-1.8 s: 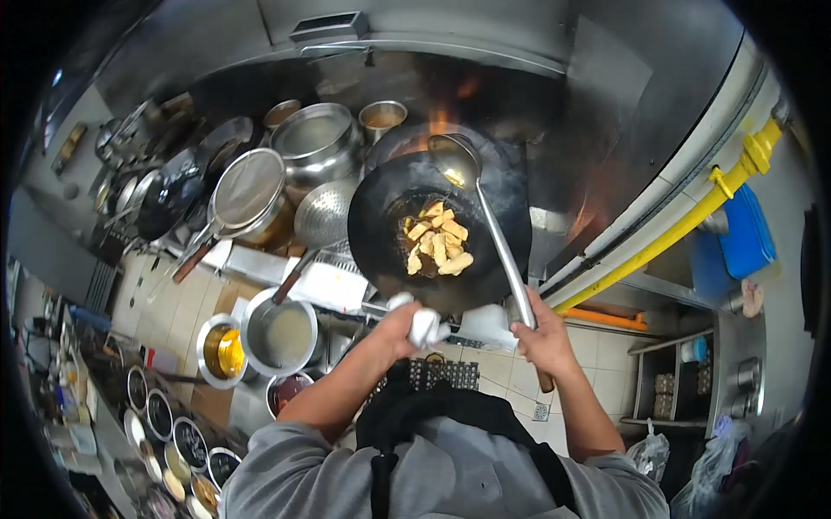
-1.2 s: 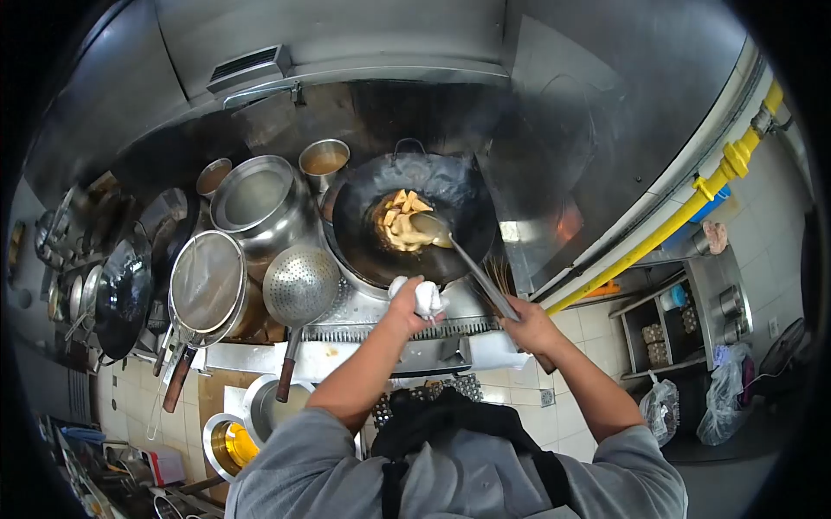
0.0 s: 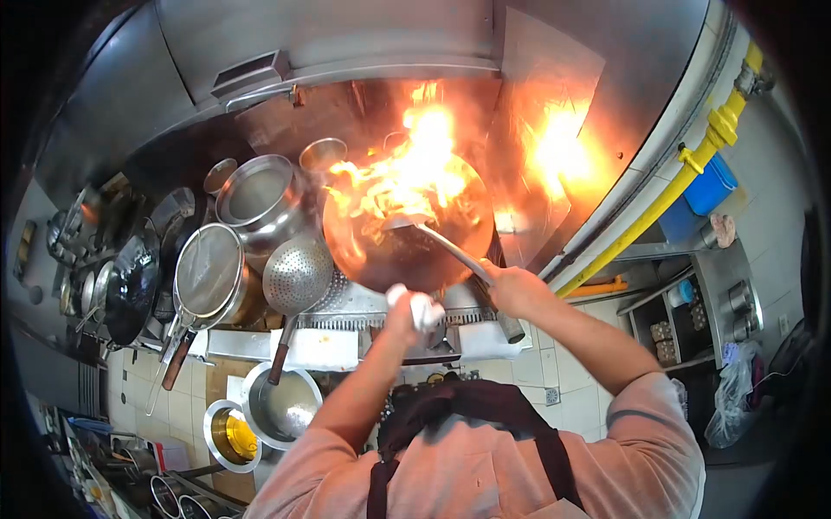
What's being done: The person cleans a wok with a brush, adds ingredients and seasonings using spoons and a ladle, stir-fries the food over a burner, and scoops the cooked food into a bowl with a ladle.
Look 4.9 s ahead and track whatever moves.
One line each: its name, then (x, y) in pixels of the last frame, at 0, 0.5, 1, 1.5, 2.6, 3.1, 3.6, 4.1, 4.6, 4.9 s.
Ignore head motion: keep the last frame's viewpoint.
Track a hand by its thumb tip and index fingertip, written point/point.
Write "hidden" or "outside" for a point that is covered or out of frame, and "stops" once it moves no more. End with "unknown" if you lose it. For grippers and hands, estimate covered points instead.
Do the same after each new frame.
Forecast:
black wok: (408, 223) (402, 228) (404, 222) (411, 243) (410, 225) (405, 218) (406, 212) (406, 239) (409, 234) (411, 227)
steel ladle with wooden handle: (451, 249) (459, 270) (472, 271) (459, 237) (462, 264) (462, 262) (465, 262) (452, 243) (460, 230) (502, 221)
white towel: (422, 310) (421, 300) (416, 306) (430, 350) (426, 300) (414, 295) (421, 284) (425, 349) (423, 334) (421, 329)
pile of golden meat pieces: (390, 208) (387, 232) (391, 227) (390, 182) (388, 230) (382, 216) (394, 211) (388, 190) (388, 193) (397, 200)
left hand: (417, 285)/(424, 288) (419, 280)/(424, 284) (417, 286)/(421, 287) (427, 327)/(432, 326) (423, 279)/(431, 282) (411, 273)/(419, 277) (416, 264)/(427, 266) (423, 324)/(432, 319) (420, 313)/(427, 312) (417, 309)/(420, 313)
right hand: (502, 292)/(494, 265) (526, 324)/(512, 288) (525, 308)/(517, 274) (503, 282)/(498, 249) (523, 308)/(510, 276) (520, 309)/(511, 274) (525, 316)/(516, 284) (497, 290)/(491, 258) (506, 271)/(506, 256) (516, 233)/(524, 241)

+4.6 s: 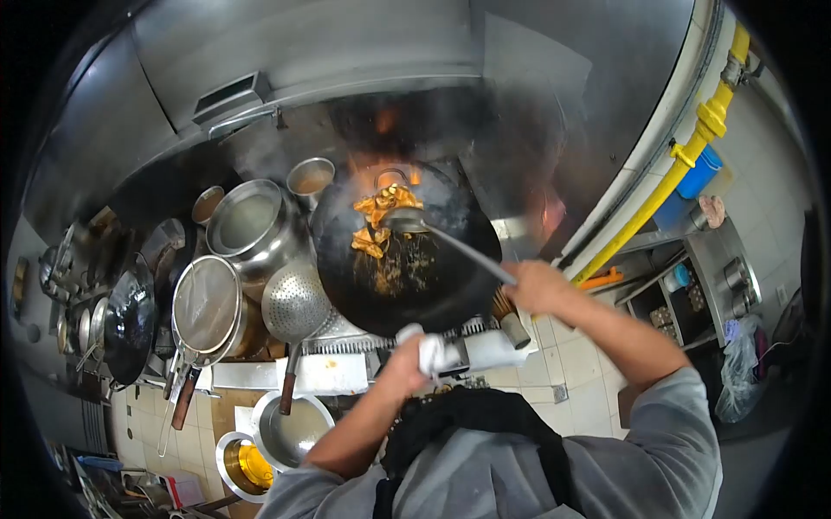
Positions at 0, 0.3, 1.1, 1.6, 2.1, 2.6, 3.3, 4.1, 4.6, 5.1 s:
black wok: (408, 254) (408, 247) (415, 284) (419, 308) (412, 307) stops
steel ladle with wooden handle: (461, 248) (502, 236) (469, 311) (477, 311) (473, 355) (439, 422) (339, 475) (337, 483) (350, 511) (450, 407)
white towel: (432, 353) (430, 348) (425, 387) (428, 420) (403, 477) outside outside outside outside outside
pile of golden meat pieces: (383, 215) (390, 220) (392, 274) (403, 303) stops
left hand: (428, 333)/(434, 331) (424, 329)/(427, 332) (431, 373)/(434, 375) (429, 406)/(433, 406) (413, 466)/(415, 461) outside outside outside outside outside
right hand: (510, 284)/(508, 269) (517, 246)/(525, 253) (500, 335)/(500, 335) (536, 364)/(525, 332) (506, 410)/(505, 382) (479, 476)/(474, 447) (375, 492)/(362, 474) (367, 498)/(361, 487) outside/(392, 514) (481, 437)/(469, 420)

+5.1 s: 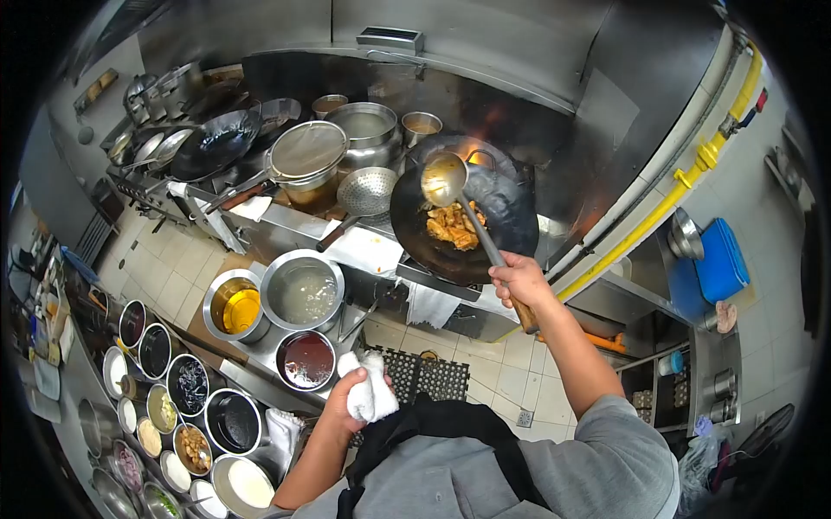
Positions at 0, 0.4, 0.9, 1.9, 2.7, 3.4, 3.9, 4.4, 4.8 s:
black wok: (464, 221) (464, 221) (476, 191) (474, 179) (472, 188) (471, 180) (472, 179) (476, 194) (473, 180)
steel ladle with wooden handle: (480, 234) (541, 232) (572, 218) (505, 204) (506, 183) (502, 197) (531, 183) (499, 198) (502, 193)
white towel: (370, 389) (437, 328) (458, 241) (467, 225) (458, 255) (463, 221) (454, 224) (450, 241) (449, 223)
pile of golden meat pieces: (454, 226) (454, 226) (466, 197) (465, 179) (473, 152) (464, 169) (466, 175) (465, 173) (474, 167)
left hand: (362, 368)/(381, 366) (425, 304)/(443, 309) (456, 225)/(468, 230) (465, 210)/(476, 214) (462, 234)/(470, 233) (468, 208)/(474, 210) (462, 214)/(470, 219) (458, 225)/(462, 227) (458, 206)/(463, 210)
right hand: (491, 270)/(486, 260) (560, 264)/(558, 261) (570, 249)/(570, 242) (530, 236)/(530, 221) (521, 214)/(527, 200) (531, 230)/(530, 216) (539, 189)/(540, 198) (512, 212)/(513, 219) (518, 213)/(518, 218)

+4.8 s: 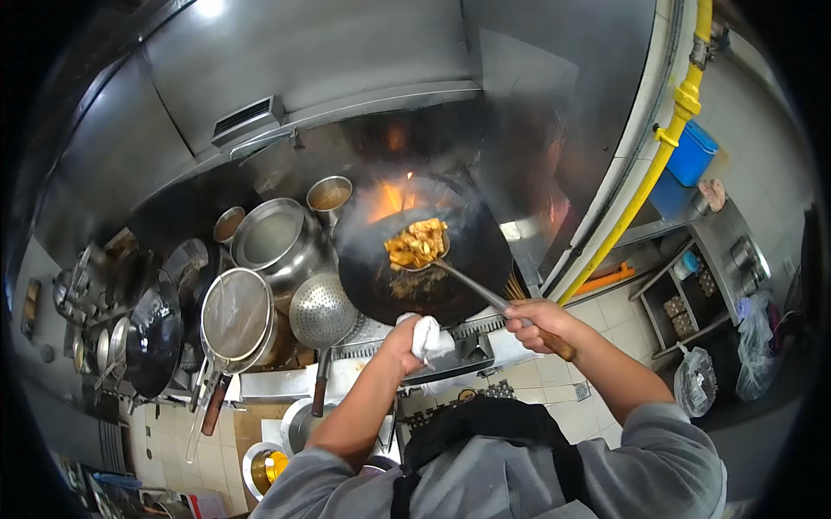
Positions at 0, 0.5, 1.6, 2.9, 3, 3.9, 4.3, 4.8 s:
black wok: (425, 259) (419, 244) (447, 297) (613, 419) (640, 433) (708, 494) (704, 517) (700, 509)
steel ladle with wooden handle: (475, 287) (467, 292) (462, 364) (629, 478) (646, 494) outside hidden hidden
white towel: (430, 339) (440, 340) (444, 406) (534, 509) (562, 507) (674, 482) (677, 500) (670, 497)
pile of golden meat pieces: (417, 244) (420, 264) (421, 295) (615, 397) (644, 415) (705, 500) hidden hidden
left hand: (427, 311)/(436, 316) (438, 324)/(444, 327) (447, 391)/(453, 386) (541, 500)/(547, 491) (573, 498)/(576, 492) (680, 482)/(679, 482) (682, 501)/(679, 504) (678, 497)/(673, 499)
right hand: (506, 304)/(509, 308) (489, 299)/(495, 306) (490, 406)/(486, 389) (620, 513)/(613, 516) outside outside unknown

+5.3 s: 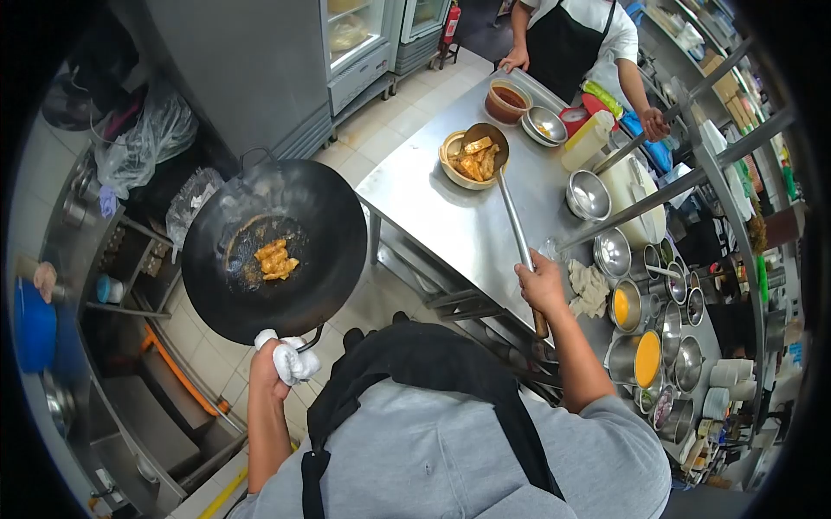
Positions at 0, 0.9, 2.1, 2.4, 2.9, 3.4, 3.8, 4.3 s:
black wok: (275, 252) (281, 258) (275, 259) (276, 256) (276, 253) (253, 237) (258, 235) (275, 291)
steel ladle with wooden handle: (512, 217) (517, 203) (512, 184) (519, 186) (526, 206) (346, 213) (278, 229) (418, 252)
white towel: (292, 359) (299, 359) (292, 365) (292, 362) (290, 355) (275, 291) (313, 312) (291, 362)
left hand: (285, 344)/(289, 337) (288, 340)/(292, 338) (284, 349)/(289, 344) (282, 345)/(287, 340) (280, 339)/(285, 335) (270, 272)/(271, 275) (300, 295)/(302, 294) (282, 339)/(290, 338)
right hand: (519, 266)/(522, 252) (519, 263)/(530, 241) (526, 241)/(534, 217) (543, 243)/(551, 214) (564, 274)/(568, 240) (379, 234)/(376, 237) (294, 249)/(303, 255) (476, 288)/(463, 296)

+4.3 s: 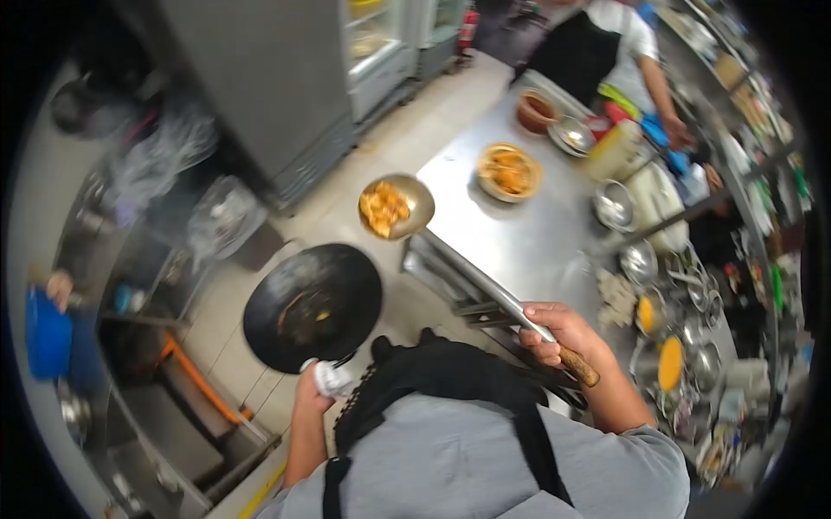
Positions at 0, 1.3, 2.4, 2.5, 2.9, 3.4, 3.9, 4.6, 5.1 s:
black wok: (313, 308) (316, 311) (372, 82) (384, 69) (446, 71) (441, 66) (417, 136) outside outside
steel ladle with wooden handle: (473, 275) (564, 215) (430, 120) (467, 158) (485, 83) (606, 192) (500, 172) (371, 391) outside
white towel: (331, 379) (326, 374) (380, 227) (395, 208) (456, 195) (453, 172) (415, 273) outside outside
left hand: (321, 356)/(329, 355) (319, 356)/(326, 358) (375, 209)/(375, 203) (389, 190)/(389, 185) (449, 177)/(447, 173) (448, 156)/(446, 153) (403, 249)/(411, 241) outside outside
right hand: (530, 310)/(516, 317) (569, 278)/(583, 256) (477, 196)/(476, 165) (522, 238)/(517, 206) (527, 152)/(525, 120) (649, 260)/(645, 227) (552, 251)/(546, 214) (460, 370)/(426, 360) outside

